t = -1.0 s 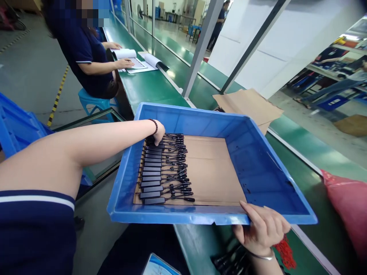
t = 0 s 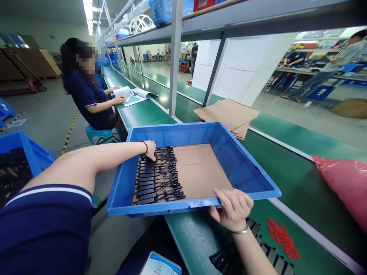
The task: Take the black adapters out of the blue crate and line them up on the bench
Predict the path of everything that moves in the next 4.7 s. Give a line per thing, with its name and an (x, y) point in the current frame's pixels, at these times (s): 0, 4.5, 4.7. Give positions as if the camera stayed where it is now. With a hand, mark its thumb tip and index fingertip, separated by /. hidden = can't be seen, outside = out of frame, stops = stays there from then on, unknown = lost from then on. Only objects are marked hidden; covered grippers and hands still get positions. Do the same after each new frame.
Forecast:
blue plastic crate: (186, 170) (179, 169) (171, 175)
bunch of black adapters with cables: (155, 162) hidden (183, 156)
right hand: (212, 203)/(214, 190) (217, 191)/(219, 178) (219, 192)/(220, 179)

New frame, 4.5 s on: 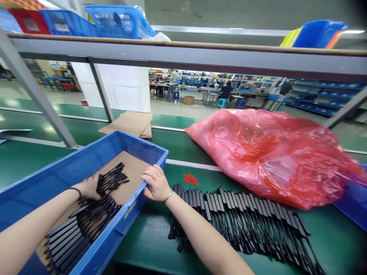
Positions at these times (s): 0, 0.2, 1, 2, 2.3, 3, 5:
blue plastic crate: (86, 202) (81, 216) (92, 207) (90, 207) (90, 206) (92, 207) (71, 218)
bunch of black adapters with cables: hidden (105, 183) (108, 183) (108, 184) (108, 183) hidden (181, 187)
right hand: (143, 189)/(140, 178) (144, 188)/(139, 178) (145, 187)/(139, 178) (145, 187)/(139, 178) (145, 187)/(139, 178) (145, 187)/(139, 178) (164, 215)/(201, 162)

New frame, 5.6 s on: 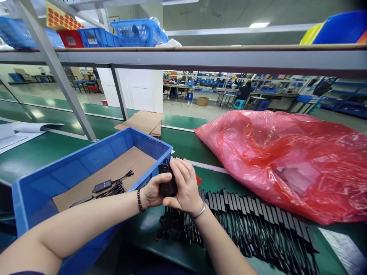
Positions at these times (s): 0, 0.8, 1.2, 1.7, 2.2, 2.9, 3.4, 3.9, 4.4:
bunch of black adapters with cables: (167, 180) (165, 171) (164, 165) (164, 166) (164, 164) (165, 167) (168, 170) (165, 166) (165, 166)
right hand: (162, 201)/(172, 163) (172, 191)/(177, 167) (185, 179)/(176, 177) (178, 191)/(175, 189) (179, 195)/(178, 193) (176, 198)/(173, 197) (181, 208)/(171, 200) (176, 209)/(169, 194) (166, 202)/(161, 197)

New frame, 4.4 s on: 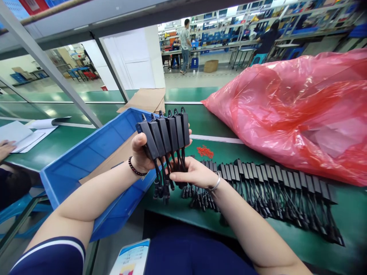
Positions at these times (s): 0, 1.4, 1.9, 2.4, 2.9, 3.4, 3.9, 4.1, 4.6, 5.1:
bunch of black adapters with cables: (166, 142) (169, 144) (168, 142) (166, 143) (166, 142) (163, 140) (161, 139) (162, 138) (157, 132) (154, 127)
left hand: (144, 135)/(181, 122) (146, 125)/(181, 125) unknown
right hand: (173, 178)/(168, 174) (175, 197)/(167, 184) (173, 190)/(171, 181) (170, 194)/(165, 184) (172, 192)/(168, 181) (173, 179)/(170, 175) (172, 192)/(163, 176) (172, 193)/(163, 176) (162, 176)/(166, 173) (166, 171)/(166, 175)

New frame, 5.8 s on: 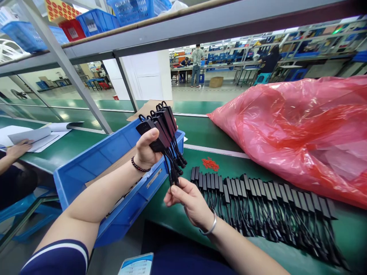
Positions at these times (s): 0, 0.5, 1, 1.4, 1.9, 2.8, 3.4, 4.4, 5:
blue plastic crate: (115, 174) (115, 174) (115, 174) (115, 174) (115, 174) (110, 167) (111, 166) (133, 155) (133, 155)
bunch of black adapters with cables: (162, 136) (163, 136) (180, 165) (180, 159) (198, 163) (166, 184) (176, 185) (184, 179) (184, 179)
left hand: (157, 129)/(172, 119) (146, 122)/(173, 118) (172, 158)/(188, 154) (186, 161)/(189, 140) (187, 150)/(194, 139) (163, 148)/(172, 139) (166, 149)/(170, 142) (168, 151)/(171, 142) (168, 152)/(171, 142)
right hand: (172, 188)/(173, 194) (200, 171)/(199, 169) (167, 188)/(172, 147) (167, 177)/(193, 139) (208, 159)/(209, 142) (158, 181)/(165, 168) (165, 175)/(173, 167) (233, 180)/(237, 172) (223, 200)/(225, 176)

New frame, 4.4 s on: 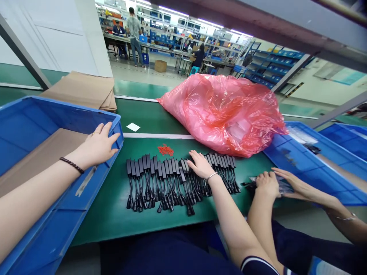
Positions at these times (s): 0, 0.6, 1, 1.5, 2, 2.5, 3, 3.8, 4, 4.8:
left hand: (116, 147)/(118, 135) (117, 148)/(119, 134) (118, 148)/(119, 135) (119, 149)/(119, 135) (124, 150)/(120, 134) (122, 152)/(120, 134) (119, 151)/(119, 134) (126, 151)/(119, 134) (126, 152)/(120, 134) (119, 151)/(119, 134)
right hand: (186, 161)/(188, 153) (180, 181)/(180, 159) (178, 183)/(175, 161) (180, 178)/(178, 166) (182, 197)/(180, 191) (196, 207)/(193, 201) (193, 203)/(194, 201) (194, 203)/(194, 200) (194, 203)/(194, 200) (191, 202)/(191, 200)

